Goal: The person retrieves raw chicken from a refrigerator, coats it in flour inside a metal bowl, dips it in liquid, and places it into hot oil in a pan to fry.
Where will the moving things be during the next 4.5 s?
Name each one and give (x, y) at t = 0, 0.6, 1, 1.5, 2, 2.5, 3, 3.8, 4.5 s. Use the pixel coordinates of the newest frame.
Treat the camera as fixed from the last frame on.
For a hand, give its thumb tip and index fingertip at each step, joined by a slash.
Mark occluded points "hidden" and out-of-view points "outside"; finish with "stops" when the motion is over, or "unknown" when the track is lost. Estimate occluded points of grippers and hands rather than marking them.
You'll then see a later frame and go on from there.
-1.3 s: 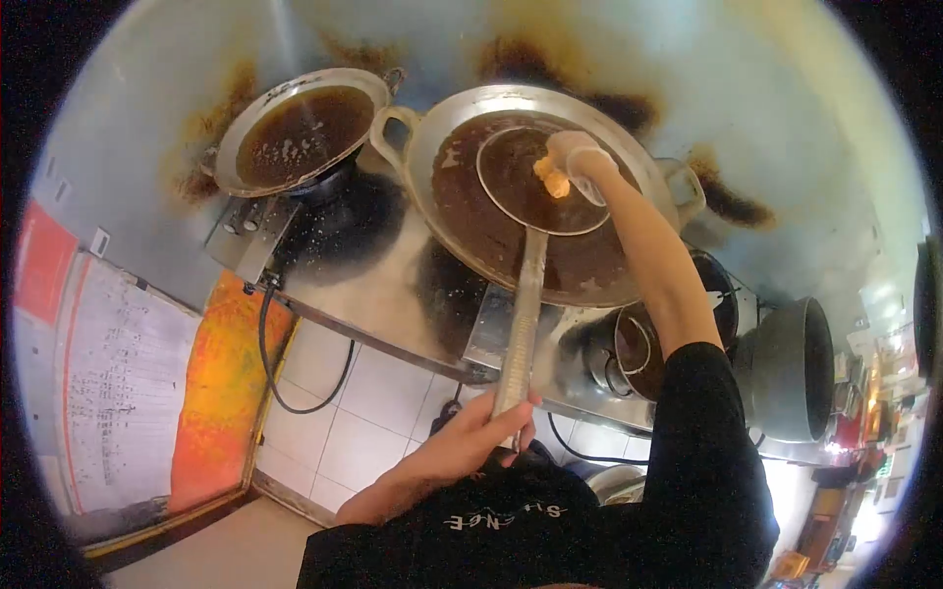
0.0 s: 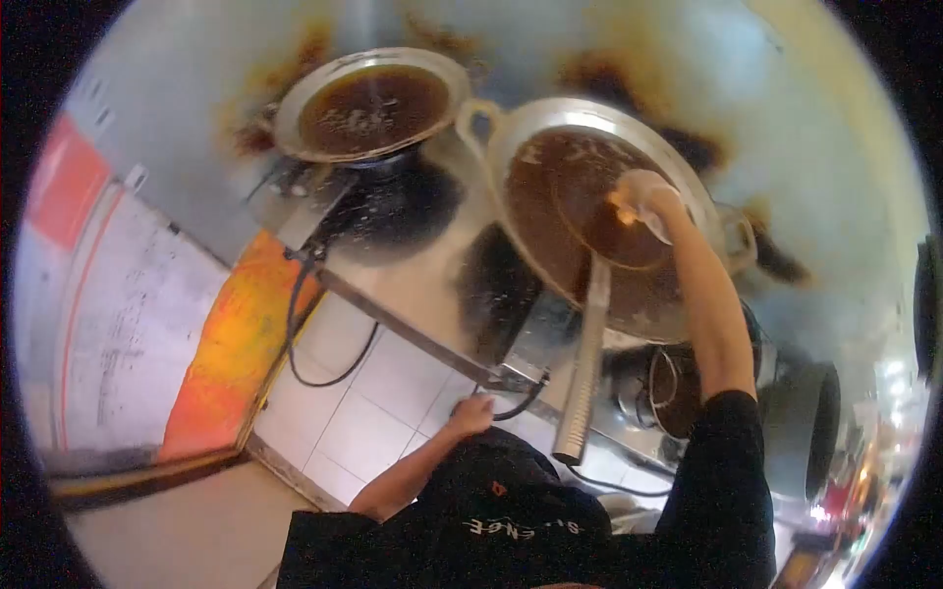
clear plastic glove: (648, 199) (647, 205) (651, 206) (651, 205) (724, 198) (680, 519) outside outside outside
left hand: (495, 404)/(492, 405) (506, 381)/(518, 394) (504, 380)/(520, 392) (501, 381)/(518, 393) (500, 413)/(505, 418) (608, 509)/(604, 500) outside outside outside
right hand: (625, 193)/(628, 199) (632, 212)/(627, 199) (639, 211)/(631, 204) (638, 212)/(634, 208) (698, 193)/(696, 181) (705, 507)/(700, 488) outside outside outside

